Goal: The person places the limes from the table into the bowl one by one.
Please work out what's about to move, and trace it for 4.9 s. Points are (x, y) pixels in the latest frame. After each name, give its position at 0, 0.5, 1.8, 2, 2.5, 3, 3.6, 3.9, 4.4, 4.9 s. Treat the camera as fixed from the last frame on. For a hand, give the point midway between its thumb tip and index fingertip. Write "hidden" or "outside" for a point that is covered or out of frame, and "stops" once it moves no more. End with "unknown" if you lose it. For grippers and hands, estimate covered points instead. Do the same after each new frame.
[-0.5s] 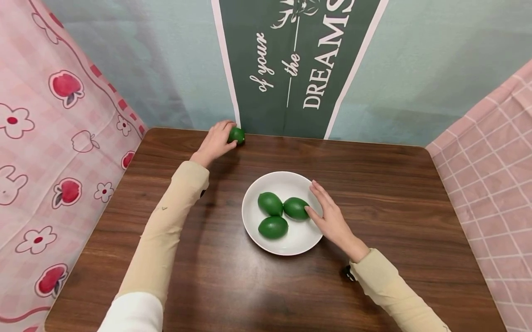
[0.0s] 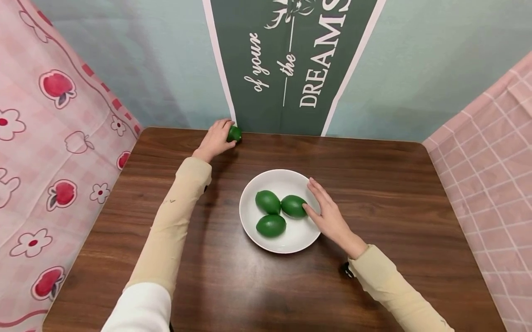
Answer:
green lime: (234, 135) (235, 136) (236, 147) stops
left hand: (238, 131) (241, 134) (243, 145) (244, 148) stops

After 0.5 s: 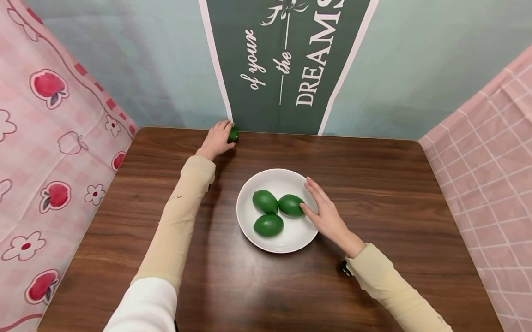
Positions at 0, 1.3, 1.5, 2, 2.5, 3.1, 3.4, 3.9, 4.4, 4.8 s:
green lime: (232, 135) (233, 146) (234, 148) (233, 148) (234, 146) (234, 147) (235, 148) (233, 149) (233, 146) (235, 151)
left hand: (238, 132) (239, 144) (241, 147) (240, 147) (241, 145) (242, 147) (243, 148) stops

